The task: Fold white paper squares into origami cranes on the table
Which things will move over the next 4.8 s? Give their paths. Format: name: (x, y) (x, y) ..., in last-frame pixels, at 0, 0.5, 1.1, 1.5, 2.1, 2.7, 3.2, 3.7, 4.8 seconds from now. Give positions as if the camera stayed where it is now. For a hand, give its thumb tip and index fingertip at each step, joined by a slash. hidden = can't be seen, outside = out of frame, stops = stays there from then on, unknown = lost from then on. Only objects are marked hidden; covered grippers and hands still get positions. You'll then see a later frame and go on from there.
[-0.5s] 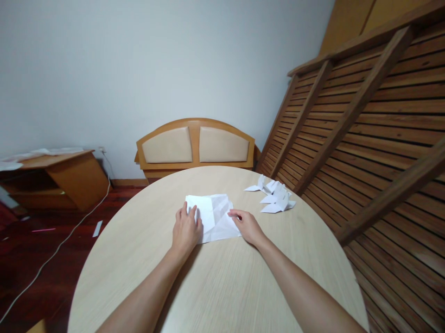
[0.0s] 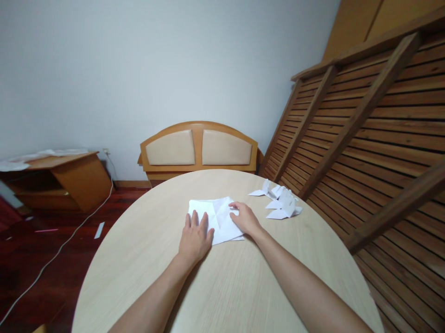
white paper crane / creased square: (216, 219) (207, 211) (200, 221) stops
white paper crane / creased square: (285, 206) (285, 206) (286, 202) (262, 209) (234, 224) (241, 231) (234, 229) (231, 225) (217, 219)
left hand: (211, 227)/(207, 214) (208, 227)/(208, 221) (208, 229)/(206, 221) (223, 230)/(218, 216) (232, 236)/(229, 238) (236, 235)/(233, 242) (234, 232)/(231, 238) (228, 226)/(224, 230) (220, 219)/(214, 224)
right hand: (233, 215)/(228, 207) (214, 221)/(210, 211) (283, 202)/(292, 194) (263, 206)/(265, 199) (234, 223)/(230, 213) (247, 211)/(249, 217) (230, 234)/(229, 218) (227, 235)/(227, 221) (227, 228)/(226, 227)

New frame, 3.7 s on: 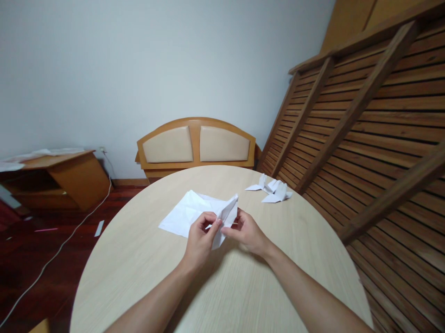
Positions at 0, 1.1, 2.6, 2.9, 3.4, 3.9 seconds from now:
white paper crane / creased square: (225, 218) (211, 213) (223, 214) (223, 213) (223, 213) (225, 209)
left hand: (222, 219)/(218, 223) (214, 213)/(209, 217) (221, 220)/(225, 222) (222, 222)/(227, 222) (216, 220)/(219, 217) (214, 218)/(208, 217)
right hand: (221, 228)/(222, 214) (221, 222)/(221, 221) (231, 216)/(227, 217) (227, 215)/(227, 220) (232, 210)/(233, 216) (242, 207)/(238, 212)

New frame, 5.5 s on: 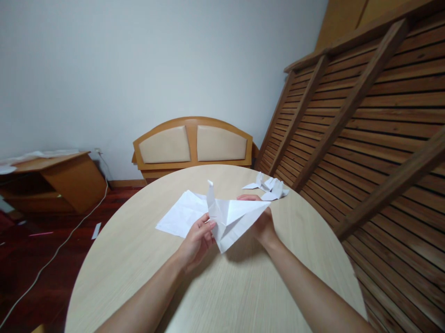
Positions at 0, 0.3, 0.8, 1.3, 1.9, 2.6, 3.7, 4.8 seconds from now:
white paper crane / creased square: (229, 217) (226, 211) (226, 209) (224, 216) (227, 220) (222, 215) (223, 221) (220, 215)
left hand: (218, 221)/(220, 216) (216, 218)/(211, 217) (217, 222)/(217, 221) (218, 224)/(215, 211) (217, 224)/(219, 218) (217, 219)/(217, 218) (218, 221)/(215, 224) (216, 217)/(213, 212)

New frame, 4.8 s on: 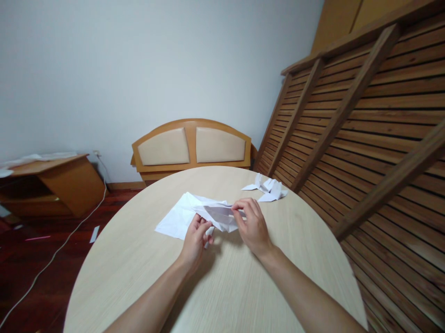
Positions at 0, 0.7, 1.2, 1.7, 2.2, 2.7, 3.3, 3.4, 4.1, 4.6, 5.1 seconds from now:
white paper crane / creased square: (219, 217) (226, 227) (236, 225) (235, 224) (207, 215) (195, 217) (189, 216) stops
white paper crane: (273, 192) (273, 192) (273, 192) (273, 192) (273, 192) (273, 192) (278, 192) (278, 193) (225, 209) (215, 214) (220, 227)
left hand: (215, 220)/(212, 214) (206, 215)/(207, 207) (205, 212)/(210, 210) (207, 214)/(199, 207) (194, 202)/(188, 185) unknown
right hand: (235, 209)/(232, 209) (238, 213)/(242, 207) (255, 210)/(255, 208) (252, 209)/(255, 211) (236, 218)/(226, 217) (213, 231)/(204, 224) (269, 197)/(267, 191) (276, 198)/(275, 192) (235, 206)/(239, 195) (221, 217)/(221, 203) (221, 217)/(221, 206)

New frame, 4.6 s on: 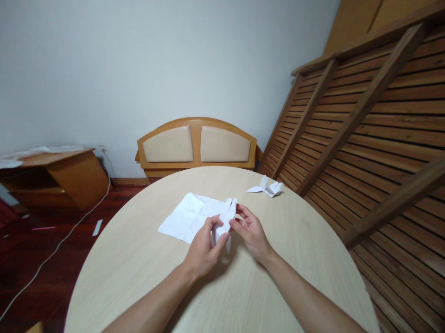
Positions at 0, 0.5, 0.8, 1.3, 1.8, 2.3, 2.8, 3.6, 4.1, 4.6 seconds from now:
white paper crane: (226, 219) (231, 234) (231, 224) (238, 239) (246, 226) (235, 213) (227, 210) (212, 213) stops
left hand: (225, 233)/(223, 225) (227, 233)/(229, 232) (224, 230)/(224, 231) (235, 239)/(227, 244) (235, 239)/(229, 240) (227, 229)/(222, 229) (220, 224)/(219, 228) (212, 215)/(207, 220) stops
right hand: (229, 221)/(228, 206) (229, 221)/(228, 209) (226, 223)/(225, 213) (243, 211)/(239, 214) (259, 200)/(257, 199) (231, 217)/(239, 220) (223, 227)/(225, 226) (215, 246)/(222, 238) (220, 240)/(221, 238) (216, 243)/(216, 244)

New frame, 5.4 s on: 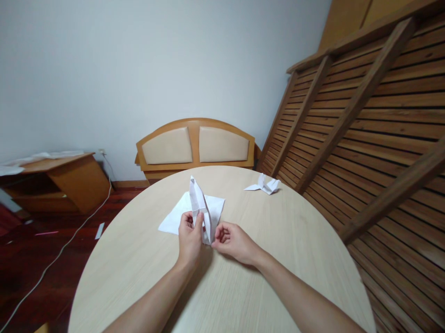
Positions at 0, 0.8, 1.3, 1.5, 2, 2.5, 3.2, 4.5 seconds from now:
white paper crane: (201, 209) (223, 218) (220, 217) (219, 219) (223, 222) (220, 216) (224, 211) (230, 223)
left hand: (204, 211)/(199, 218) (213, 219)/(216, 229) (210, 218)/(213, 228) (209, 218)/(209, 230) (217, 226)/(224, 227) (219, 225)/(224, 222) (217, 222)/(213, 223) (217, 227)/(215, 217)
right hand: (209, 243)/(216, 237) (223, 223)/(231, 222) (226, 224)/(228, 224) (228, 221)/(225, 216) (222, 232)/(231, 219) (230, 214)/(230, 212) (241, 202)/(245, 201) (237, 203)/(238, 200)

